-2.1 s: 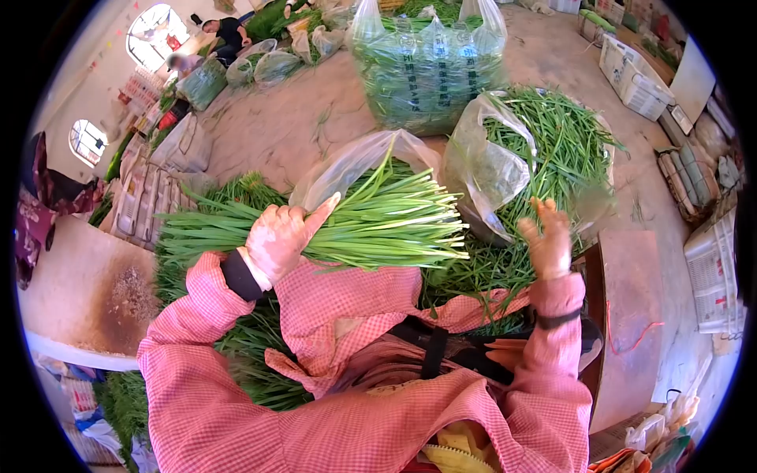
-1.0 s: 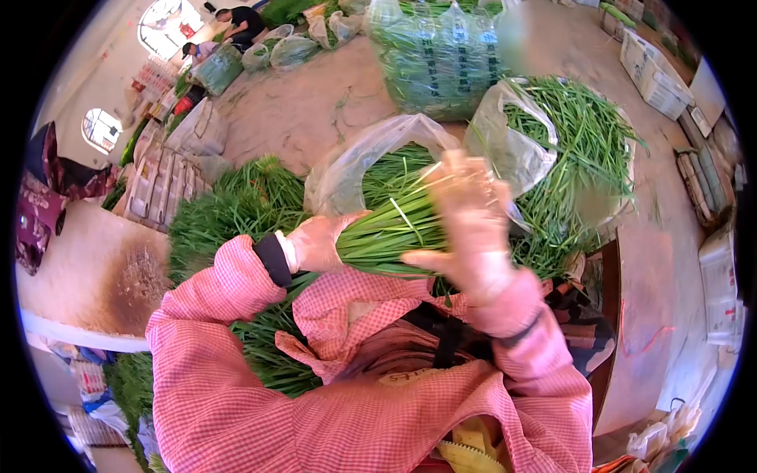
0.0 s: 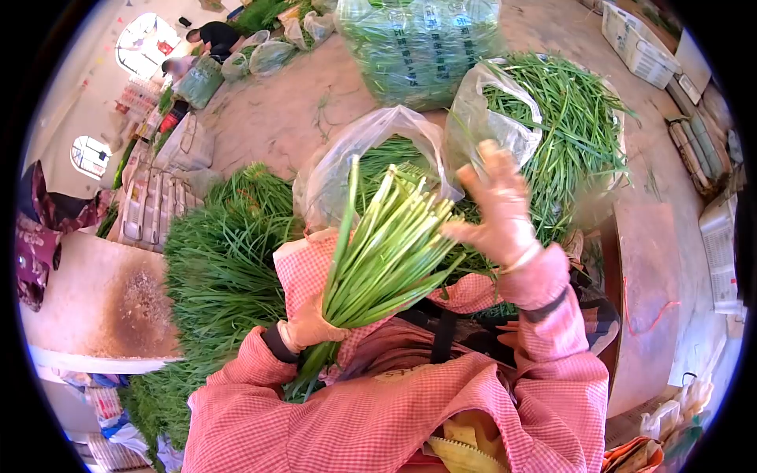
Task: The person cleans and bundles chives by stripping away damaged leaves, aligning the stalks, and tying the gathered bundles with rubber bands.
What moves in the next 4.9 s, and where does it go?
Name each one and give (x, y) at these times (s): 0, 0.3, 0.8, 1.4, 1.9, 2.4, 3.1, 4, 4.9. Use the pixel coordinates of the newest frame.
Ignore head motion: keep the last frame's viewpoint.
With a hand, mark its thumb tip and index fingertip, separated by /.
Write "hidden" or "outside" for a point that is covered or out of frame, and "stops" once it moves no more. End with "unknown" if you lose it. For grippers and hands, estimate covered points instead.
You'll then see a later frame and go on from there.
bunch of green chives: (369, 270) (365, 274) (365, 266) (413, 298) (417, 307) (413, 311) (413, 317) (426, 273) (649, 350)
left hand: (355, 333)/(360, 286) (350, 329)/(352, 283) (342, 329)/(351, 275) (361, 380)/(368, 298) (381, 339)/(415, 316) (394, 345)/(410, 309) (379, 348)/(395, 325) (418, 306)/(431, 289) (642, 375)/(643, 370)
right hand: (446, 231)/(463, 170) (503, 159)/(507, 159) (530, 193)/(551, 175) (435, 248)/(403, 243) (563, 195)/(527, 182) (470, 275)/(463, 262) (529, 185)/(528, 184) (428, 296)/(431, 267) (648, 338)/(658, 322)

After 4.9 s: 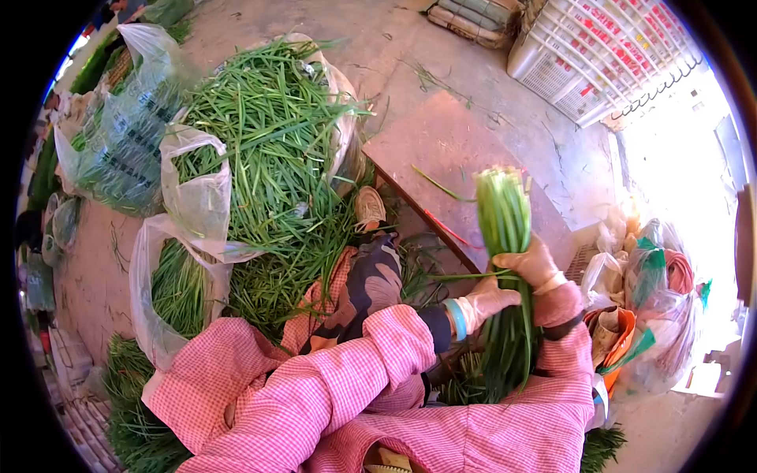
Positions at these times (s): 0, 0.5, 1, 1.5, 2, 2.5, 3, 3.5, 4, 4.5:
bunch of green chives: (509, 266) (498, 241) (486, 250) (493, 271) stops
bunch of green chives: hidden hidden hidden (178, 284) (192, 289) (182, 301) (182, 304) (192, 313) (181, 311) (189, 307)
open translucent plastic bag of chives: (180, 284) (180, 284) (180, 284) (173, 292) (193, 293) (171, 297) stops
left hand: (520, 297)/(520, 284) (487, 283)/(477, 252) (248, 282)/(258, 263) (189, 306)/(168, 286) (200, 298)/(182, 282) (190, 313)/(180, 304) (183, 303)/(184, 294) (175, 302)/(173, 285) (183, 285)/(188, 285) (187, 307)/(182, 293)
right hand: (495, 257)/(500, 227) (500, 223)/(523, 210) (492, 194)/(514, 150) (195, 290)/(197, 287) (229, 287)/(235, 289) (174, 284)/(184, 260) (179, 290)/(183, 281) (188, 296)/(187, 283) (180, 292)/(182, 275) (185, 284)/(185, 272)

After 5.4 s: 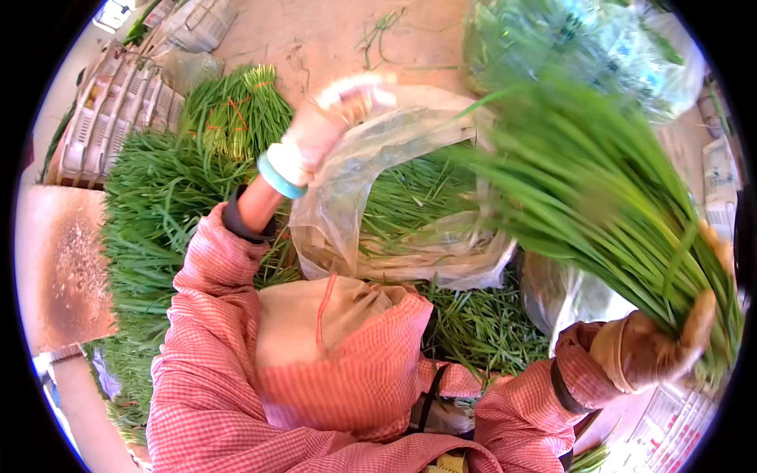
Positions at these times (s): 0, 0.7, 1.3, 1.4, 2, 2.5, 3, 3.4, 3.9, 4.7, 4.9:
bunch of green chives: (603, 219) (445, 405) (520, 421) (530, 421) (474, 447) (460, 447) (439, 429) (421, 431) (357, 403) (401, 434) (406, 442)
left hand: (379, 102)/(391, 79) (472, 410)/(471, 414) (454, 469)/(485, 431) (439, 459)/(470, 424) (378, 431)/(599, 454) (355, 460)/(549, 433) (307, 439)/(452, 407) (298, 462)/(336, 421) (287, 444)/(322, 406) (334, 459)/(349, 431) (313, 447)/(337, 438)
right hand: (695, 291)/(704, 232) (466, 379)/(471, 362) (527, 438)/(545, 399) (583, 439)/(595, 388) (581, 455)/(619, 406) (591, 387)/(587, 373) (610, 428)/(598, 419) (582, 357)/(559, 351) (492, 437)/(492, 378) (511, 413)/(539, 385) (533, 376)/(531, 364)

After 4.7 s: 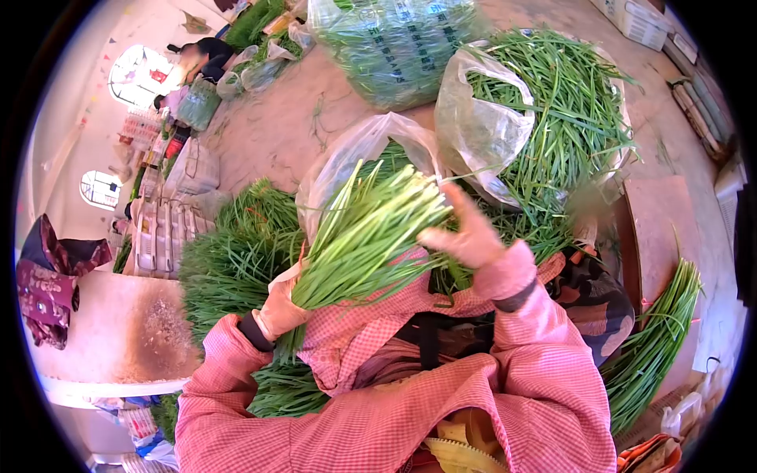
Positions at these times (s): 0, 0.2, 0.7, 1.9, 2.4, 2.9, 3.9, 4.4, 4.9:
bunch of green chives: (351, 248) (349, 244) (353, 215) (342, 207) (312, 207) (300, 189) (408, 305) (412, 309) (397, 312)
left hand: (329, 301)/(326, 264) (303, 273)/(300, 237) (276, 198)/(310, 165) (299, 207)/(326, 169) (261, 240)/(270, 210) (271, 253)/(277, 228) (393, 351)/(413, 313) (394, 350)/(412, 315) (377, 334)/(409, 319)
right hand: (435, 215)/(441, 189) (457, 200)/(447, 193) (487, 195)/(479, 200) (401, 229)/(412, 204) (619, 140)/(603, 123) (412, 205)/(380, 212) (474, 203)/(469, 198) (474, 149)/(473, 139) (450, 274)/(439, 262)

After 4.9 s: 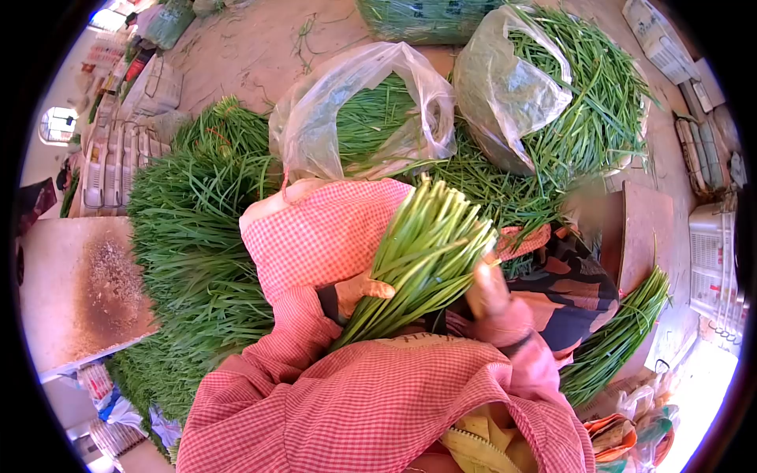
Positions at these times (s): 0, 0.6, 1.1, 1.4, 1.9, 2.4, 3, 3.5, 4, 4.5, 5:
bunch of green chives: (414, 266) (409, 265) (403, 253) (441, 230) (620, 282) (601, 316) (612, 321) (622, 305) hidden hidden hidden
open translucent plastic bag of chives: (364, 118) (364, 118) (364, 118) (364, 118) (364, 118) (364, 118) (364, 118) (364, 118) (355, 105) (374, 84) (367, 89)
left hand: (395, 293)/(420, 274) (399, 329)/(425, 275) (404, 318)/(421, 272) (452, 289)/(464, 249) (546, 384)/(600, 311) (645, 347)/(634, 316) (637, 331)/(642, 286) (494, 158)/(499, 155) (355, 74)/(349, 65) (391, 94)/(393, 85) (359, 91)/(356, 78)
right hand: (484, 233)/(464, 216) (446, 249)/(446, 250) (527, 192)/(542, 170) (419, 265)/(457, 216) (666, 316)/(665, 290) (632, 318)/(656, 323) (642, 306)/(658, 302) (522, 280)/(514, 275) (395, 104)/(397, 105) (430, 52)/(435, 51) (409, 78)/(414, 71)

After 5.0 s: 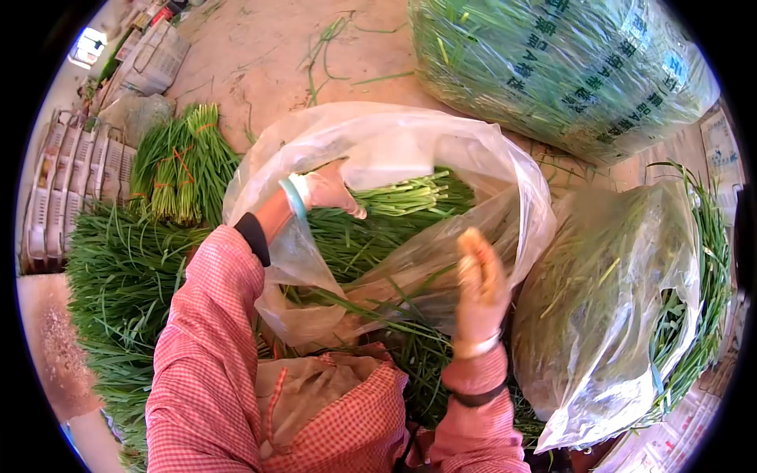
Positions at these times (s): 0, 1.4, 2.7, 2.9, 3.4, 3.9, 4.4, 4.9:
bunch of green chives: (384, 199) outside outside outside outside outside outside outside
left hand: (365, 217)/(370, 172) outside unknown
right hand: (462, 257)/(477, 230) outside outside unknown

